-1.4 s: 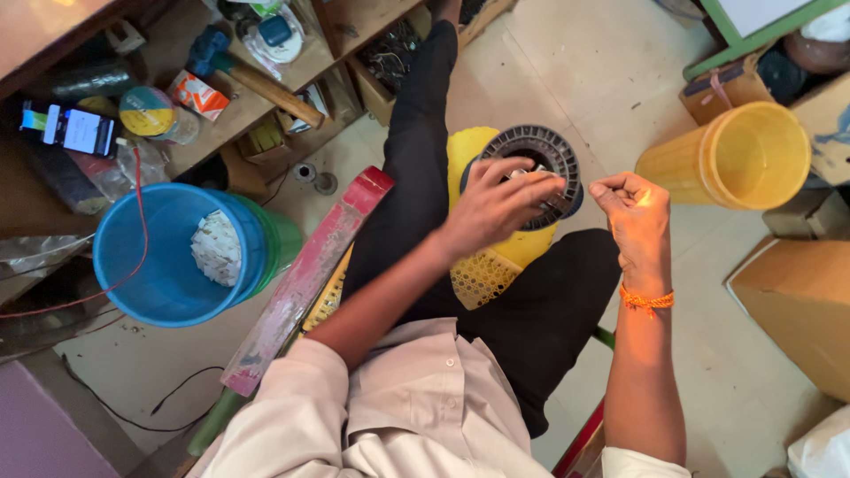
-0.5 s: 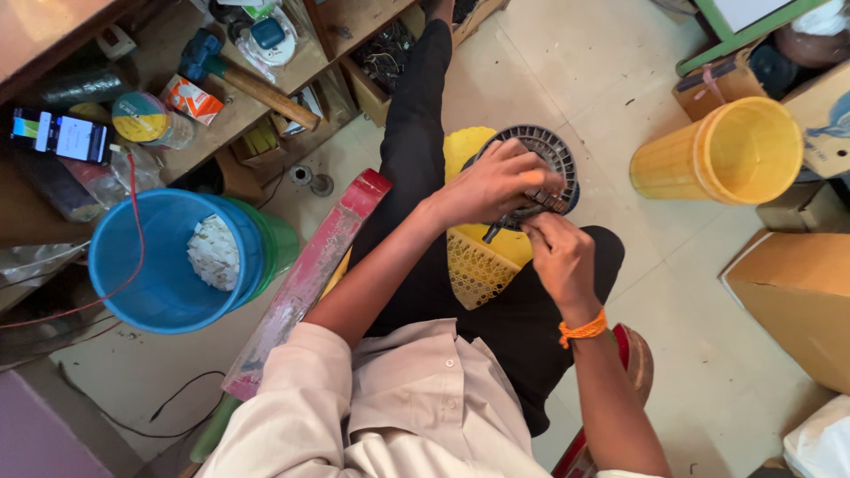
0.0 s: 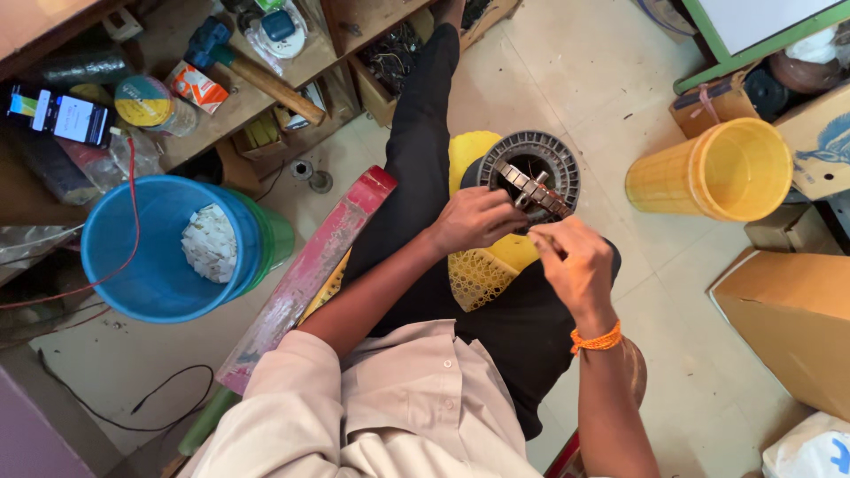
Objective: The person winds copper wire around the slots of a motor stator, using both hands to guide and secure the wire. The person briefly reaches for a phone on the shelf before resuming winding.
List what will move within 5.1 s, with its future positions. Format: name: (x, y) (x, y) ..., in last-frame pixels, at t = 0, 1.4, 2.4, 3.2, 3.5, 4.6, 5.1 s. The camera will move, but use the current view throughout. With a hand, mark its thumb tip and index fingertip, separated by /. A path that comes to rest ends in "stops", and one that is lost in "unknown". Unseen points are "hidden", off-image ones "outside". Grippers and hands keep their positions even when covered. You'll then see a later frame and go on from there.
metal motor stator with shaft and copper coils: (534, 190) (522, 197) (517, 195) (528, 191) (521, 186) (528, 191) (537, 197)
thin copper wire: (526, 232) (538, 209) (516, 223) (535, 221) (527, 187) (547, 178) (583, 200)
left hand: (520, 227)/(523, 218) (511, 213)/(544, 176) (510, 211)/(540, 167) (509, 216)/(499, 210) (511, 210)/(502, 210) (517, 209)/(511, 208) (529, 210)/(541, 192)
right hand: (535, 233)/(538, 230) (545, 214)/(544, 213) (524, 230)/(525, 224) (561, 230)/(565, 226) (551, 174)/(550, 176) (559, 170)/(560, 171) (602, 199)/(603, 199)

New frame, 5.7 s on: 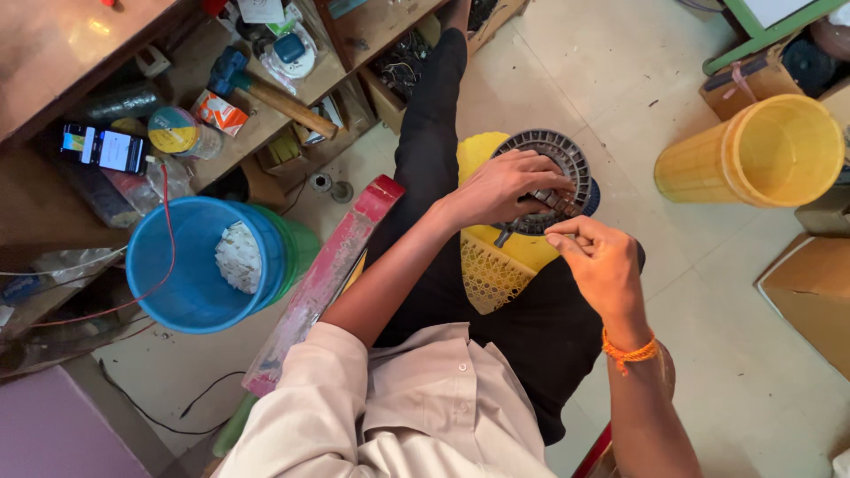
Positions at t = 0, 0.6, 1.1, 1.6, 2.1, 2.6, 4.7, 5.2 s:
metal motor stator with shaft and copper coils: (545, 197) (543, 197) (539, 185) (538, 181) (530, 188) (539, 197) (547, 185) (547, 185)
thin copper wire: (547, 228) (533, 226) (542, 224) (545, 188) (537, 186) (576, 202) hidden hidden
left hand: (546, 215)/(572, 185) (544, 208)/(573, 195) (527, 218)/(523, 211) (540, 204)/(532, 209) (521, 198)/(517, 209) (526, 213)/(537, 183) (103, 126)/(80, 117) (98, 133)/(78, 127)
right hand: (554, 236)/(555, 234) (538, 232)/(535, 226) (554, 229)/(558, 224) (555, 173)/(555, 173) (553, 176)/(552, 178) (592, 206)/(591, 206) unknown

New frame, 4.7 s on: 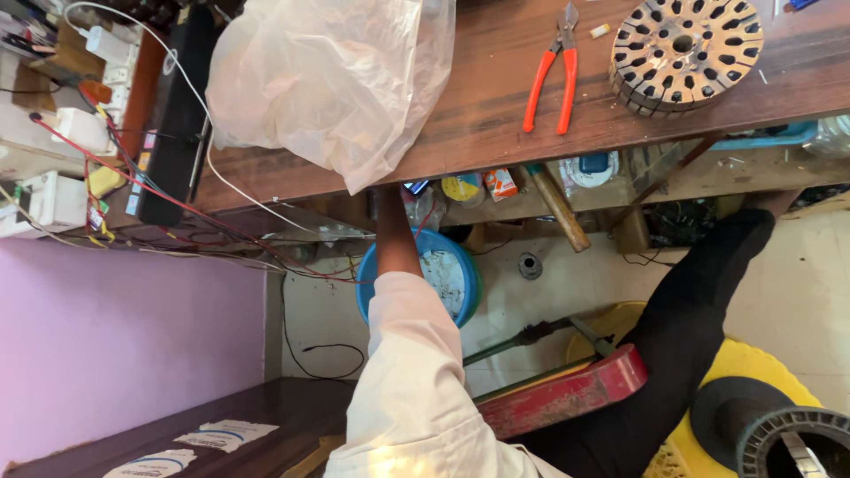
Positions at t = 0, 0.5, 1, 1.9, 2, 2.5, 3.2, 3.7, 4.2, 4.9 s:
thin copper wire: hidden hidden hidden (741, 465) (738, 463) outside outside outside outside outside
left hand: (406, 138)/(396, 125) (401, 142)/(391, 131) (406, 172)/(395, 165) (456, 189)/(467, 174) (419, 183)/(428, 152) (427, 181)/(425, 145) (416, 180)/(421, 145) (419, 177)/(410, 145) (392, 147)/(368, 133) (476, 199)/(489, 184)

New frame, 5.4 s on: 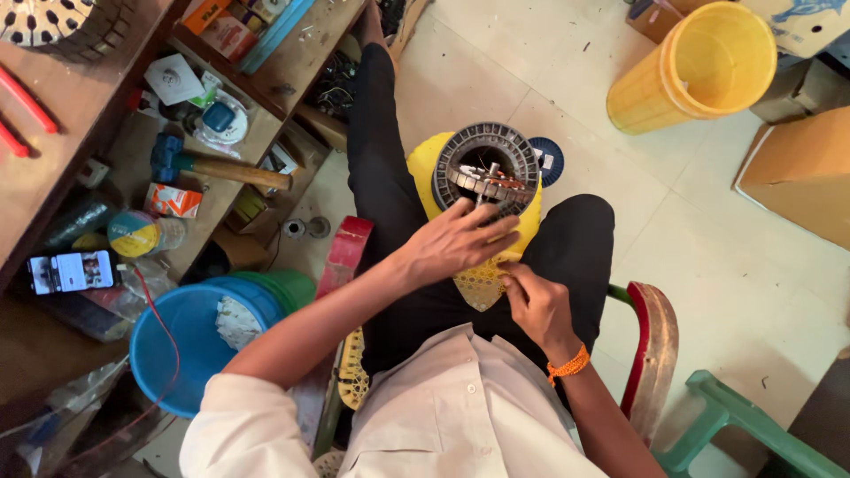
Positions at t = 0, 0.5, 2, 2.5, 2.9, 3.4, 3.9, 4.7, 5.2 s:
thin copper wire: (502, 260) (500, 204) (537, 174) (498, 215) (497, 231) (480, 187) (488, 177) (508, 200) (494, 211)
left hand: (485, 250)/(517, 235) (495, 214)/(496, 209) (482, 192)/(516, 153) (482, 195)/(506, 159) (481, 228)/(493, 218) (480, 202)/(474, 201) (482, 200)/(474, 199) (485, 207)/(505, 162) (488, 208)/(499, 182)
right hand: (509, 273)/(508, 263) (513, 203)/(514, 197) (552, 172)/(552, 172) (499, 220)/(501, 215) (501, 237)/(504, 234) (493, 181)/(494, 171) (501, 158)/(503, 156) (521, 208)/(520, 200) (500, 219)/(502, 210)

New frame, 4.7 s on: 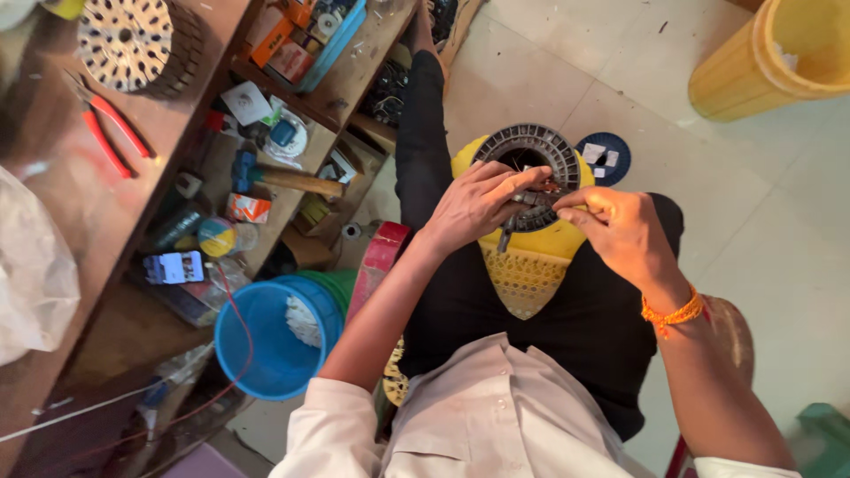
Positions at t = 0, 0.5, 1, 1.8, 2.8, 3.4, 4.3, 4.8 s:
metal motor stator with shaft and copper coils: (527, 195) (525, 197) (529, 197) (523, 183) (537, 180) (534, 185) (536, 178) (532, 188)
thin copper wire: (552, 203) (536, 215) (537, 230) (543, 203) (546, 184) (628, 185) (654, 212) (678, 177)
left hand: (528, 210)/(547, 164) (531, 211)/(542, 184) (520, 221)/(559, 208) (535, 219)/(530, 217) (536, 202)/(541, 205) (532, 197)/(531, 206) (535, 190)/(528, 194) (531, 198)/(571, 171)
right hand: (567, 211)/(566, 203) (544, 223)/(546, 213) (539, 239)/(533, 233) (552, 196)/(558, 191) (560, 165)/(566, 166) (697, 176)/(697, 177) (775, 235)/(768, 231) (791, 184)/(781, 181)

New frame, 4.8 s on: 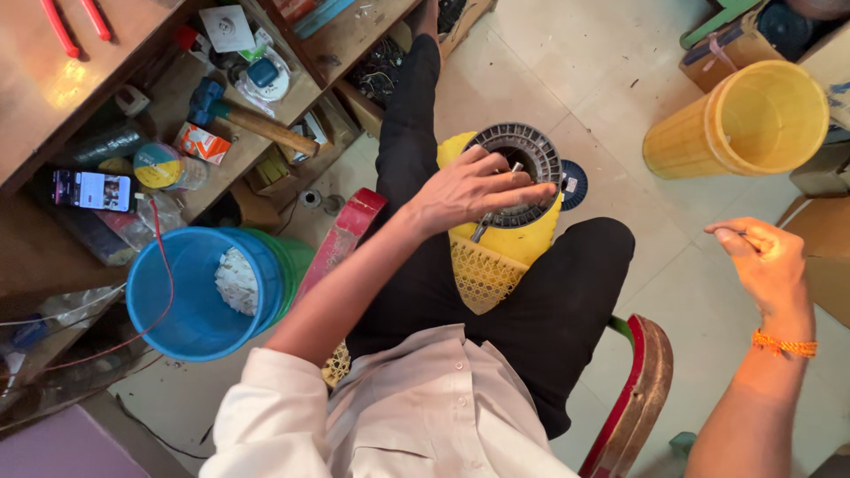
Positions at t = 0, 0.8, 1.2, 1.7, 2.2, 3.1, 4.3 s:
thin copper wire: (631, 212) (603, 255) (575, 276) (487, 284) (492, 290) (530, 156) (635, 188)
left hand: (505, 199)/(551, 180) (517, 209)/(541, 180) (520, 210)/(541, 182) (518, 205)/(536, 183) (496, 231)/(501, 218) (495, 199)/(502, 201) (520, 203)/(562, 146)
right hand: (719, 237)/(711, 233) (709, 344)/(695, 335) (659, 351)/(633, 339) (484, 354)/(464, 352) (508, 347)/(493, 336) (568, 126)/(555, 117) (737, 224)/(731, 199)

